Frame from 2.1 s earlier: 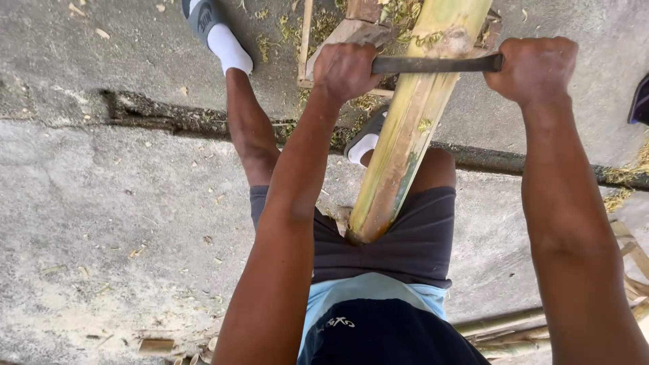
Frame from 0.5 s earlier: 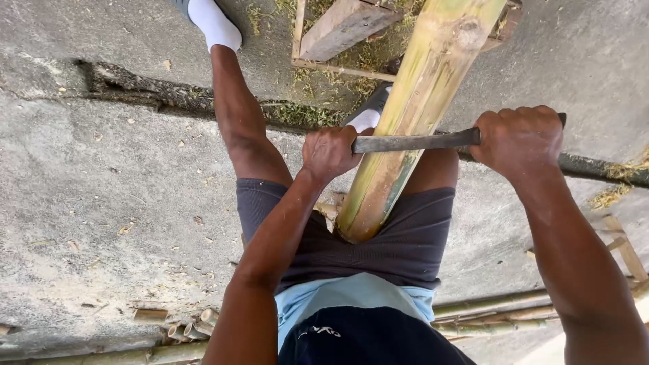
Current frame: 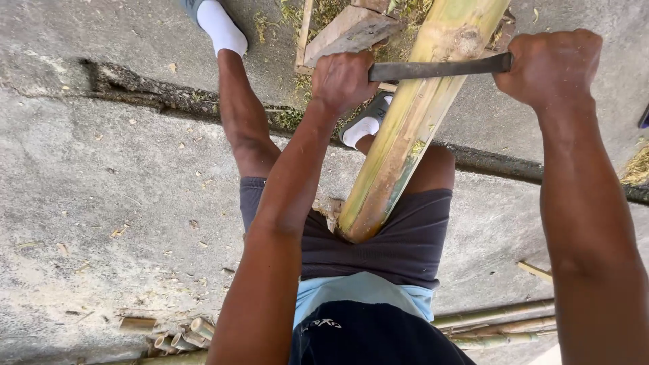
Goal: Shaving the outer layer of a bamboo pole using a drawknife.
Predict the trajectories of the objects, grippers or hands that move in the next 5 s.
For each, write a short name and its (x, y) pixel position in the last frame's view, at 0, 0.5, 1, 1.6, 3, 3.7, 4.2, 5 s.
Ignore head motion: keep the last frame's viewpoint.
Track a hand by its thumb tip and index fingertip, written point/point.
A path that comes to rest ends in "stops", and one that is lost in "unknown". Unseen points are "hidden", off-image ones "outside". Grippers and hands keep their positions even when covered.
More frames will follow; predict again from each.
dark metal drawknife blade: (441, 69) (438, 127) (436, 101) (438, 110) (427, 106) (405, 178) (401, 180) (426, 100)
left hand: (373, 70)/(364, 71) (381, 121)/(360, 127) (372, 94)/(362, 101) (377, 95)/(364, 107) (383, 84)/(358, 90) (362, 177)/(352, 176) (363, 179)/(354, 175) (381, 92)/(369, 82)
right hand: (510, 63)/(526, 70) (495, 118)/(517, 131) (502, 88)/(517, 112) (494, 100)/(510, 122) (490, 112)/(490, 127) (445, 182)/(447, 179) (439, 186)/(440, 182) (463, 115)/(468, 115)

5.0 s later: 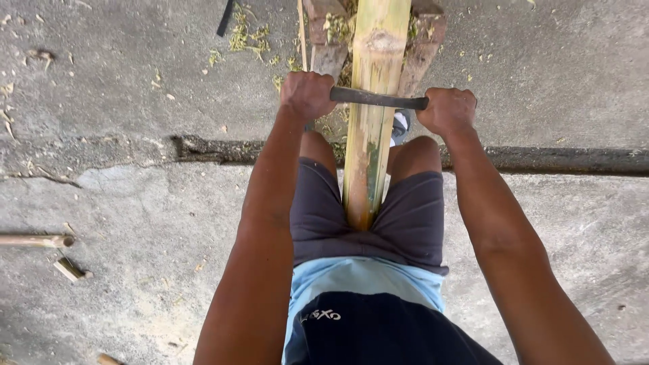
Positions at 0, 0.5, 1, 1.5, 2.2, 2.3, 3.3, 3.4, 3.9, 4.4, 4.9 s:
dark metal drawknife blade: (378, 99) (378, 163) (382, 123) (380, 106) (378, 136) (377, 156) (383, 97) (384, 79) (385, 82) (381, 107) (381, 76)
left hand: (332, 99)/(323, 94) (331, 155)/(325, 156) (348, 113)/(326, 121) (338, 101)/(324, 104) (344, 125)/(323, 135) (336, 144)/(323, 148) (370, 96)/(343, 91) (369, 77)/(344, 74) (372, 79)/(346, 76) (367, 111)/(342, 110) (367, 74)/(341, 70)
right hand: (423, 107)/(429, 106) (424, 153)/(427, 159) (429, 124)/(437, 132) (426, 106)/(434, 116) (422, 137)/(431, 146) (420, 148)/(428, 157) (396, 102)/(418, 112) (395, 100)/(418, 108) (396, 94)/(420, 104) (391, 115)/(413, 125) (393, 90)/(414, 104)

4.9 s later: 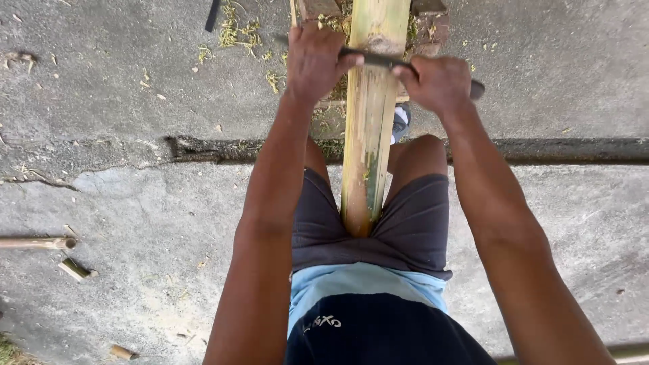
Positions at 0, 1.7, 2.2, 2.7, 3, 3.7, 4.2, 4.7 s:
dark metal drawknife blade: (380, 60) (386, 31) (375, 96) (390, 22) (374, 66) (371, 58) (374, 74) (375, 76)
left hand: (364, 61)/(335, 55) (379, 30)/(355, 22) (374, 95)/(347, 93) (382, 31)/(359, 25) (381, 67)/(354, 56) (378, 62)/(350, 57) (370, 79)/(343, 75) (367, 88)/(341, 89)
right hand: (394, 74)/(418, 88) (415, 44)/(435, 52) (396, 106)/(415, 117) (407, 48)/(426, 64) (403, 83)/(418, 96) (398, 79)/(416, 92) (396, 92)/(419, 104) (392, 100)/(416, 111)

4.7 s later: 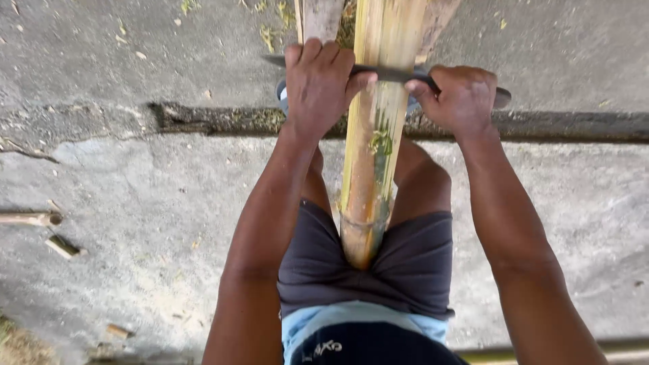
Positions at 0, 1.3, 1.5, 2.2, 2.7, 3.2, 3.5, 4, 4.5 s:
dark metal drawknife blade: (386, 74) (389, 139) (391, 135) (396, 80) (394, 92) (392, 103) (375, 187) (546, 30) (395, 55)
left hand: (377, 91)/(345, 89) (369, 142)/(340, 136) (373, 141)/(346, 136) (369, 87)/(341, 81) unknown
right hand: (406, 102)/(433, 113) (402, 144)/(432, 156) (409, 147)/(440, 157) (408, 94)/(444, 103) unknown

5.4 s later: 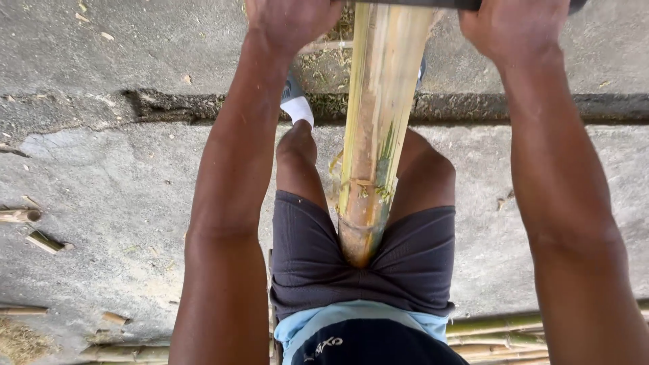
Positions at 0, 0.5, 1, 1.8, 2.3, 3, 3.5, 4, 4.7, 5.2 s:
dark metal drawknife blade: (416, 2) hidden hidden (423, 38) (425, 69) (401, 71) (387, 169) (401, 51) (383, 162) (398, 50)

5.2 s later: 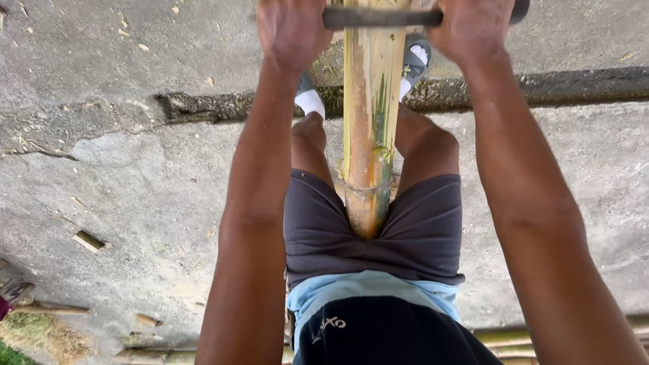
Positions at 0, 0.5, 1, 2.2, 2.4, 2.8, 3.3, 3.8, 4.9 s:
dark metal drawknife blade: (393, 18) (388, 129) hidden (377, 149) (377, 185) (375, 126) (376, 164) (374, 149) (371, 122)
left hand: (325, 14)/(319, 16) (329, 107)/(318, 126) unknown
right hand: (438, 18)/(440, 22) (425, 118)/(429, 122) unknown

